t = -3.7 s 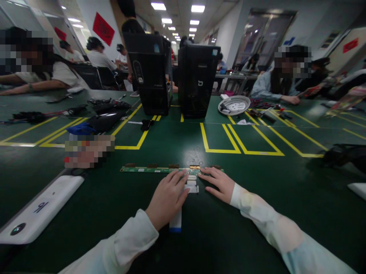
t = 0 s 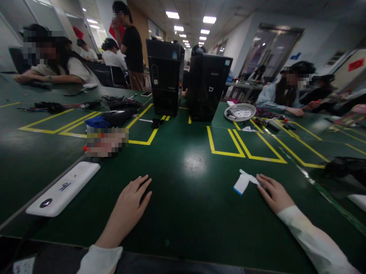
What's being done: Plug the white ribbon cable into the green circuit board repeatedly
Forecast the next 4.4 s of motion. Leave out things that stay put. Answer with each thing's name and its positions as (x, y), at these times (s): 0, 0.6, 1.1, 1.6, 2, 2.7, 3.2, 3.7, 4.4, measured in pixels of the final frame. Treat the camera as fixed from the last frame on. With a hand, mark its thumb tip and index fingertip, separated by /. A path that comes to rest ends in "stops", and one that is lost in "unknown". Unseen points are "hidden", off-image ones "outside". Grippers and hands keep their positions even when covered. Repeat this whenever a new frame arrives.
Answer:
white ribbon cable: (245, 179) (161, 192) (152, 201) stops
long green circuit board: (309, 177) (309, 177) (309, 177) (307, 174) (305, 177) (281, 187) (238, 170) (194, 163) (190, 167)
left hand: (150, 193)/(151, 180) (137, 188)/(139, 177) (137, 188)/(138, 178) (138, 188)/(139, 179) stops
right hand: (259, 187)/(256, 178) (180, 193)/(175, 181) (176, 201)/(171, 180) (282, 169)/(296, 168) (294, 177)/(307, 181) (282, 199)/(279, 191) (240, 181)/(236, 173) (194, 177)/(193, 168) (187, 186)/(187, 172)

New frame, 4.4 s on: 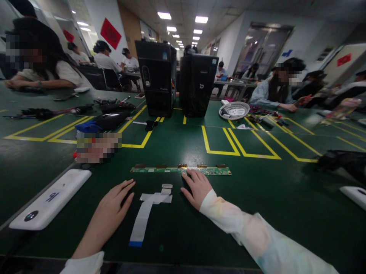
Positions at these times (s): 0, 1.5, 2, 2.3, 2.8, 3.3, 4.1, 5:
white ribbon cable: (146, 206) (154, 199) (174, 193) (177, 194) stops
left hand: (133, 195)/(133, 183) (171, 209)/(180, 193) (197, 201)/(198, 190) (199, 198)/(200, 186) (201, 204)/(198, 185) (204, 206)/(198, 185) (205, 207)/(198, 183) (201, 199)/(199, 182)
right hand: (182, 188)/(182, 174) (210, 186)/(203, 175) (205, 185)/(199, 176) stops

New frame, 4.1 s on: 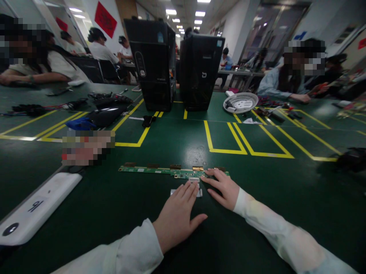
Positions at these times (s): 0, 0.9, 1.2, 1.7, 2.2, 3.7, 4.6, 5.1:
white ribbon cable: (178, 198) (179, 199) (179, 213) (179, 199) (179, 198) hidden (299, 173) (298, 175)
long green circuit board: (174, 171) (174, 172) (174, 172) (174, 173) (174, 174) hidden (320, 173) (320, 173)
left hand: (207, 216)/(199, 187) (203, 206)/(201, 186) (193, 193)/(195, 180) (139, 212)/(139, 192) (130, 202)/(129, 187) stops
right hand: (210, 189)/(201, 179) (209, 188)/(201, 178) (210, 188)/(202, 178) (211, 188)/(202, 177) (201, 199)/(192, 185) unknown

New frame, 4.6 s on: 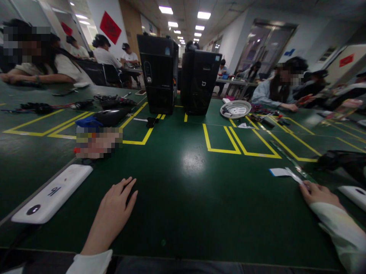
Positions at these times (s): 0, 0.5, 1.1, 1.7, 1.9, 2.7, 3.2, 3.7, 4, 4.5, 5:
white ribbon cable: (286, 172) (285, 173) (282, 169) (194, 172) (166, 179) (150, 205) stops
long green circuit board: (300, 168) (300, 168) (300, 168) (300, 168) (300, 168) (300, 168) (300, 167) (298, 171) (292, 175) (275, 179) (237, 169)
right hand: (300, 181)/(303, 182) (300, 182)/(302, 183) (293, 179)/(297, 178) (209, 177)/(203, 168) (182, 184)/(177, 173) (189, 190)/(182, 173) (283, 164)/(296, 164) (285, 168)/(297, 171) (286, 182)/(294, 180) (276, 189)/(274, 180) (240, 182)/(236, 172)

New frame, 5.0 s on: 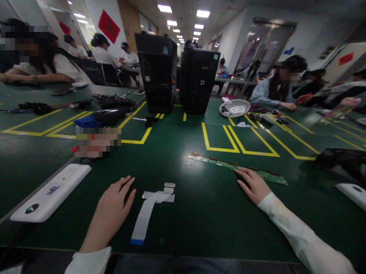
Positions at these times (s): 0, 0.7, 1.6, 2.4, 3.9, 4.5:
white ribbon cable: (149, 203) (149, 203) (149, 203) (159, 203) (180, 187) (180, 188)
long green circuit board: (235, 167) (182, 162) (180, 162) (180, 163) (178, 161) (178, 161)
left hand: (135, 191)/(133, 178) (134, 191)/(133, 179) (134, 191)/(133, 179) (179, 219)/(183, 196) (200, 200)/(200, 180) (198, 197)/(199, 180)
right hand: (239, 181)/(235, 171) (183, 178)/(182, 167) (207, 179)/(202, 168) (205, 183)/(200, 170) stops

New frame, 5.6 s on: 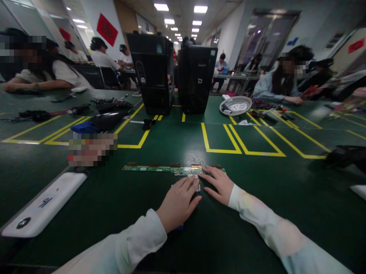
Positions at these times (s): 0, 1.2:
left hand: (200, 198)/(199, 182) (134, 201)/(130, 186)

